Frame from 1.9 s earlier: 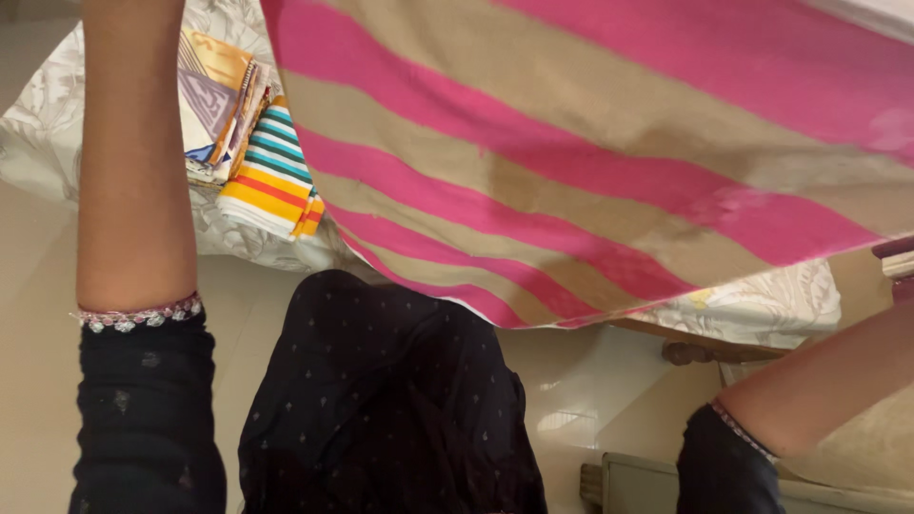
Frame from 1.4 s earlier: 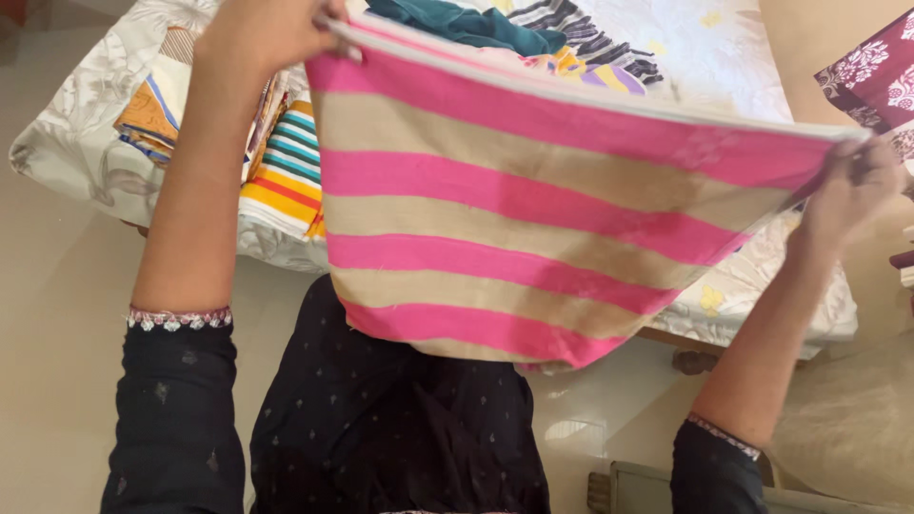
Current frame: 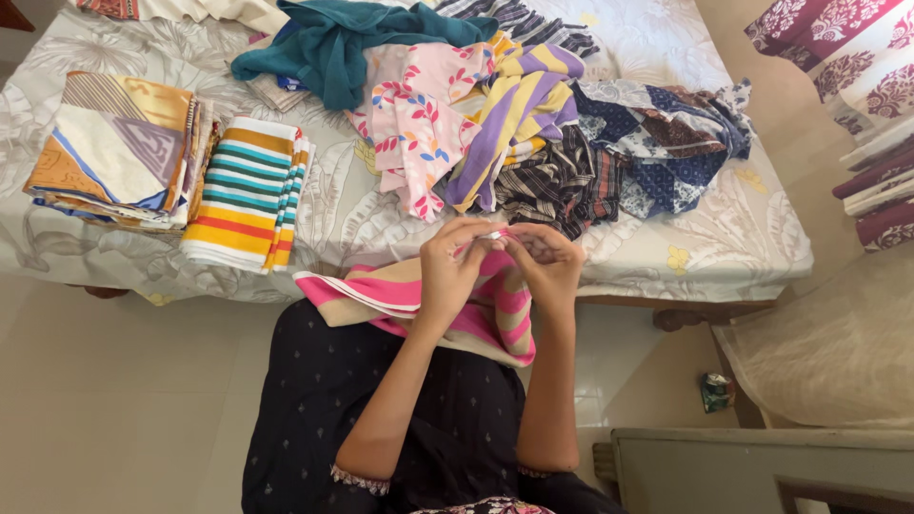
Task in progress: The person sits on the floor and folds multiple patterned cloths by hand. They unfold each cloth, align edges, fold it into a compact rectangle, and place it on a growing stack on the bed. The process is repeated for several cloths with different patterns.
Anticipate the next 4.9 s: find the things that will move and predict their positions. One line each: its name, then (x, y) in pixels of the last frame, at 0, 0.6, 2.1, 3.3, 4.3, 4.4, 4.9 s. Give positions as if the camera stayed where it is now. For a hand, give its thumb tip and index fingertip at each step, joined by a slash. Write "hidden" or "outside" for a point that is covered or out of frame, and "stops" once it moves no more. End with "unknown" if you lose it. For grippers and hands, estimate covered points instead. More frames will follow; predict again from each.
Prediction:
pink and beige striped towel: (478, 303) (475, 302) (451, 299) (437, 301) (432, 300) (429, 297) (429, 305)
left hand: (496, 240)/(500, 223) (488, 223)/(502, 212) (427, 209)/(433, 197) (338, 203)/(339, 199) (299, 207)/(300, 204) (302, 209)/(302, 205) (267, 221)/(266, 219)
right hand: (509, 241)/(514, 227) (509, 284)/(522, 273) (500, 317)/(505, 306) (538, 324)/(540, 314) (556, 323)/(556, 310) (554, 325)/(548, 314) (554, 315)/(559, 291)

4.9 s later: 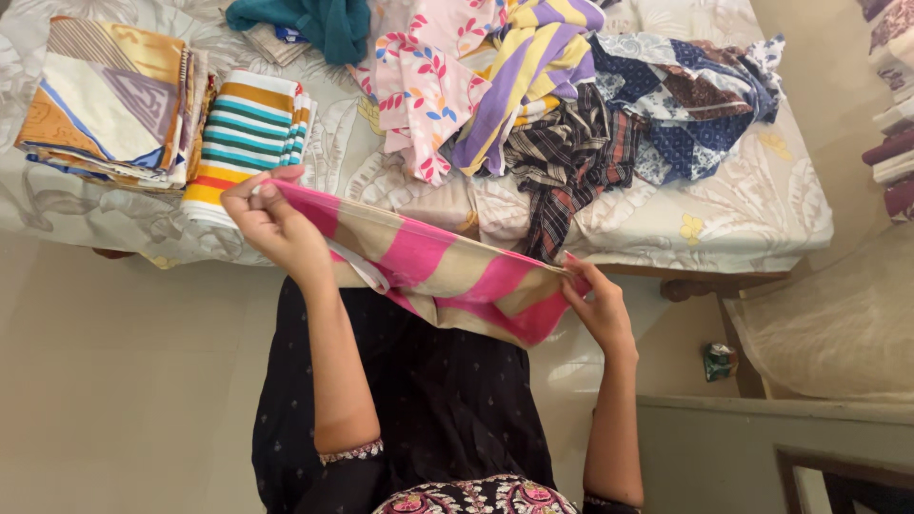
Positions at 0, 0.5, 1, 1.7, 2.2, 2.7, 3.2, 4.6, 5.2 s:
pink and beige striped towel: (436, 271) (457, 280) (514, 265) (493, 244) (489, 258) (479, 279) (490, 286) (443, 287) (450, 291)
left hand: (267, 179)/(266, 177) (322, 180)/(315, 171) (411, 301)/(415, 250) (359, 199)/(329, 162) (372, 213)/(352, 196) (372, 257)/(353, 244) (509, 237)/(523, 215) (483, 290)/(528, 275) (473, 269)/(506, 248)
right hand: (564, 286)/(570, 261) (582, 265)/(584, 254) (665, 217)/(666, 204) (626, 216)/(623, 203) (629, 219)/(630, 209) (578, 233)/(575, 219) (539, 225)/(540, 213) (532, 317)/(534, 304) (521, 328)/(522, 320)

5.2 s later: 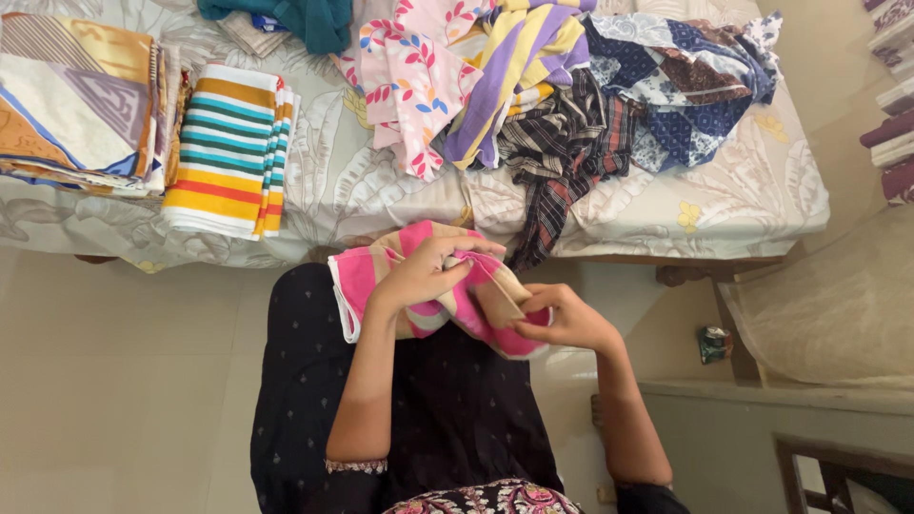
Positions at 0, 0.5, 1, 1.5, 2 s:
pink and beige striped towel: (443, 293) (456, 284) (417, 292) (415, 290) (406, 286)
left hand: (465, 269)/(498, 247) (455, 261)/(466, 239) (504, 265)/(512, 245) (504, 255)/(511, 240) (503, 244)/(504, 224)
right hand: (517, 327)/(518, 319) (555, 254)/(560, 242) (513, 274)/(512, 259) (527, 266)/(523, 255) (526, 287)/(524, 274)

